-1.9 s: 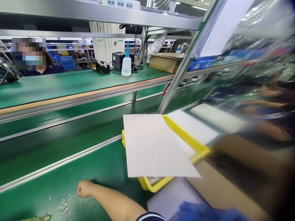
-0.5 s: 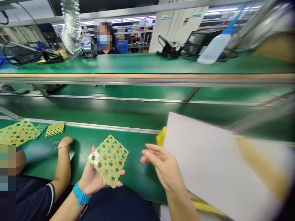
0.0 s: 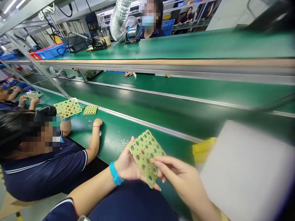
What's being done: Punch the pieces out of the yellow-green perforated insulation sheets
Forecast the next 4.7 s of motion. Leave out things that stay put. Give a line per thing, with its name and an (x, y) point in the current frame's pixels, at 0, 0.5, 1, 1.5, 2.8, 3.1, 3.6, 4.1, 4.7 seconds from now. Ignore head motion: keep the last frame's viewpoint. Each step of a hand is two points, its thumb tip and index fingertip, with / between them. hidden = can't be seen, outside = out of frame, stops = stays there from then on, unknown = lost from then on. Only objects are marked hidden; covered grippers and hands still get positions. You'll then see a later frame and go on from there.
yellow-green perforated sheet: (147, 156) (146, 157) (145, 157) (145, 156) (144, 154) (141, 154) (120, 159) (108, 155) (111, 155)
left hand: (132, 137)/(164, 156) (133, 139)/(160, 153) (132, 139)/(158, 153) (132, 138)/(157, 153) (132, 138)/(156, 150) (130, 140)/(152, 151) (110, 150)/(126, 154) (99, 149)/(113, 151) (101, 130)/(113, 131)
right hand: (156, 163)/(153, 161) (150, 164)/(149, 170) (149, 163)/(147, 170) (149, 163)/(148, 170) (148, 162)/(146, 168) (144, 161)/(142, 168) (130, 156)/(128, 155) (128, 143)/(129, 143) (131, 138)/(131, 140)

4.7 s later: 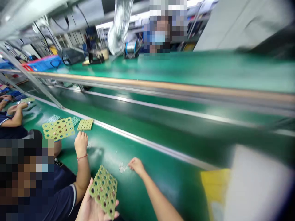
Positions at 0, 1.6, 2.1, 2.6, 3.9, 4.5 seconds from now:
yellow-green perforated sheet: (105, 190) hidden hidden (146, 188) (173, 200) (170, 199)

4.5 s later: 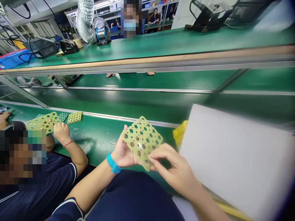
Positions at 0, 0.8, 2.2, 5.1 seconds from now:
yellow-green perforated sheet: (143, 141) (141, 143) (137, 143) (100, 129)

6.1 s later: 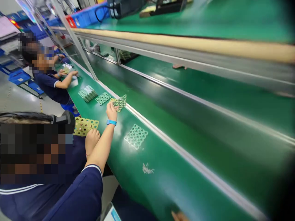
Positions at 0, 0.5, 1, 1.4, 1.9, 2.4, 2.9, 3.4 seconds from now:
yellow-green perforated sheet: (119, 103) (137, 152) (150, 186) (175, 217) outside outside outside outside
left hand: (113, 104)/(114, 103) (128, 159)/(111, 139) (133, 206)/(118, 168) outside/(164, 189) outside outside outside outside

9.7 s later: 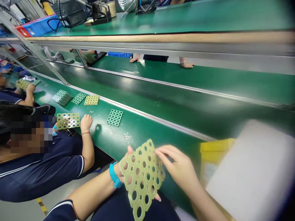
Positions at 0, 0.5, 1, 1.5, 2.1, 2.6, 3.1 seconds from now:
yellow-green perforated sheet: (142, 177) (114, 170) (107, 175) (115, 159) (132, 165) (133, 168) (134, 168)
left hand: (134, 144)/(165, 167) (107, 125)/(108, 126) (100, 117)/(98, 115) (109, 125)/(120, 130) (115, 136)/(153, 146) (120, 140)/(157, 155) (117, 137)/(156, 154)
right hand: (158, 151)/(155, 155) (136, 140)/(133, 139) (130, 135)/(133, 137) (145, 138)/(144, 134) (156, 144)/(155, 150) (160, 150)/(159, 156) (161, 150)/(160, 157)

